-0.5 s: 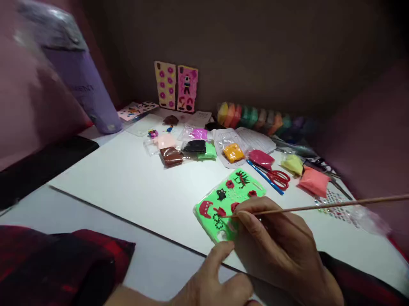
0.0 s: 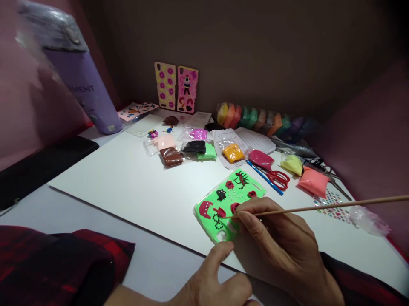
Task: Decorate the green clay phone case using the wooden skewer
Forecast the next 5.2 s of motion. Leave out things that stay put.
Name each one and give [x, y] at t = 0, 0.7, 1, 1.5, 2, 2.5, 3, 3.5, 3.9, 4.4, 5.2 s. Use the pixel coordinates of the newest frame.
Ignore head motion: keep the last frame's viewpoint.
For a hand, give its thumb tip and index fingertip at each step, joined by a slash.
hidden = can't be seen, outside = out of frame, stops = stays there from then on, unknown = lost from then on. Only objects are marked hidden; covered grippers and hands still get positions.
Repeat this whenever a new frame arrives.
wooden skewer: [320, 207] [320, 209] [324, 211] [329, 207] [329, 205] [343, 209] [345, 204] [340, 227] [331, 223] [328, 220] [324, 220]
left hand: [244, 287]/outside [245, 288]/outside [244, 287]/outside [238, 286]/outside [241, 288]/outside [248, 299]/outside outside outside [248, 292]/outside [240, 286]/outside [242, 287]/outside
right hand: [245, 219]/[238, 216] [244, 218]/[236, 214] [250, 220]/[242, 220] [250, 221]/[243, 223] [250, 221]/[243, 224] [272, 218]/[265, 229] [265, 220]/[259, 232] [252, 225]/[245, 228] [245, 227]/[236, 228] stops

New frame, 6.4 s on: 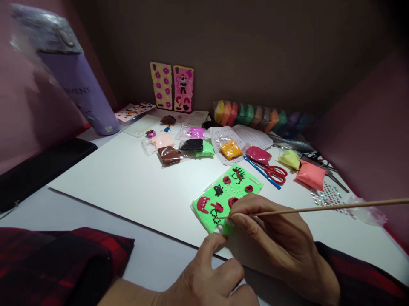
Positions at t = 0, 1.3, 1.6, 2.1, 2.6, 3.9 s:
wooden skewer: [316, 209] [317, 195] [317, 195] [316, 195] [318, 195] [336, 205]
right hand: [242, 218]/[233, 218] [246, 213]/[239, 217] [245, 213]/[238, 217] [244, 212]/[237, 216] [246, 212]/[239, 217] [266, 207]/[262, 211]

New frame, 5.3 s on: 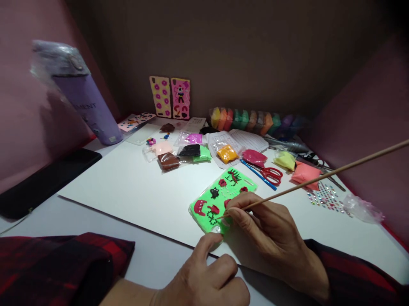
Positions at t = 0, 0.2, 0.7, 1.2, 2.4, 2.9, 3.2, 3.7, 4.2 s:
green clay phone case: [222, 201] [222, 201] [222, 201] [222, 201] [223, 197] [222, 196] [217, 194] [210, 191] [212, 194]
wooden skewer: [314, 180] [314, 181] [330, 199] outside outside outside outside [408, 157] [310, 149]
left hand: [246, 285]/[232, 304] [245, 288]/[233, 302] [238, 283]/[229, 305] [238, 264]/[233, 275] [217, 243]/[214, 259] [213, 233]/[206, 191] [188, 211]/[206, 179] [186, 202]/[200, 169] [186, 211]/[197, 167]
right hand: [234, 212]/[229, 214] [234, 213]/[228, 214] [253, 209]/[248, 213] [293, 226]/[269, 237] [287, 210]/[270, 221] [287, 209]/[269, 223] [287, 207]/[273, 223] [282, 207]/[269, 221] [269, 202]/[259, 224]

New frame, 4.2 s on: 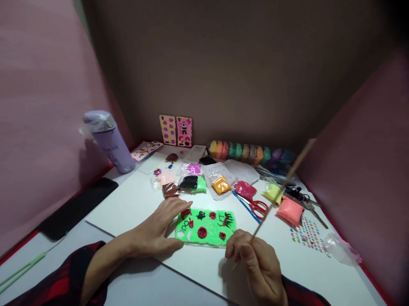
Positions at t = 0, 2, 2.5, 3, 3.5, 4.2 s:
wooden skewer: [275, 202] [247, 201] stops
right hand: [242, 245]/[234, 263] [234, 249]/[232, 271] stops

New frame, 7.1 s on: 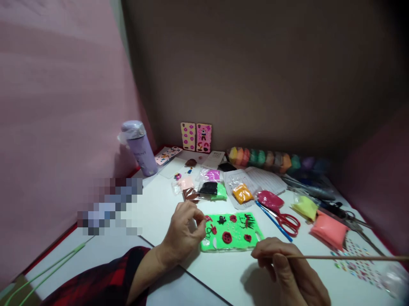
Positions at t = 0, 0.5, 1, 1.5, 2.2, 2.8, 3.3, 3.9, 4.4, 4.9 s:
green clay phone case: [230, 232] [230, 229] [230, 230] [229, 227] [230, 229] [225, 224] [225, 225] [228, 232] [230, 235] [214, 162]
wooden skewer: [336, 258] [371, 260] [369, 264] [373, 266] [357, 278] [358, 257] [341, 247] [320, 233] [315, 231] [310, 233]
left hand: [201, 219]/[203, 224] [202, 215]/[207, 210] [206, 244]/[218, 211] [206, 240]/[216, 208] [210, 247]/[219, 211] [209, 240]/[210, 205] [216, 249]/[211, 207] [216, 220]/[219, 229] [220, 223]/[220, 230] [204, 170]/[204, 168]
right hand: [278, 255]/[262, 255] [286, 251]/[267, 251] [277, 251]/[265, 250] [280, 236]/[275, 234] [271, 238]/[268, 236] [264, 238]/[259, 262] [264, 226]/[257, 240] [271, 228]/[260, 242] stops

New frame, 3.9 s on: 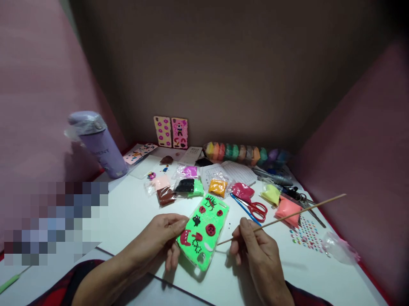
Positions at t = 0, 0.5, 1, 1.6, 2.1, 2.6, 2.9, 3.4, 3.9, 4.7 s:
green clay phone case: [203, 231] [204, 234] [186, 159] [190, 133] [191, 134] [192, 136] [193, 136] [191, 131] [218, 164] [231, 187]
wooden skewer: [281, 219] [278, 219] [274, 221] [269, 221] [266, 221] [264, 221] [265, 221] [282, 223] [280, 194] [284, 205]
left hand: [190, 220]/[195, 229] [193, 223]/[194, 231] [176, 169]/[176, 167] [180, 132]/[183, 134] unknown
right hand: [242, 221]/[232, 236] [240, 219]/[232, 237] [240, 219]/[231, 238] [238, 218]/[230, 236] [234, 218]/[229, 238] [232, 217]/[227, 238] [233, 218]/[227, 238] [248, 218]/[232, 239] [239, 215]/[234, 205] [241, 211]/[237, 215]

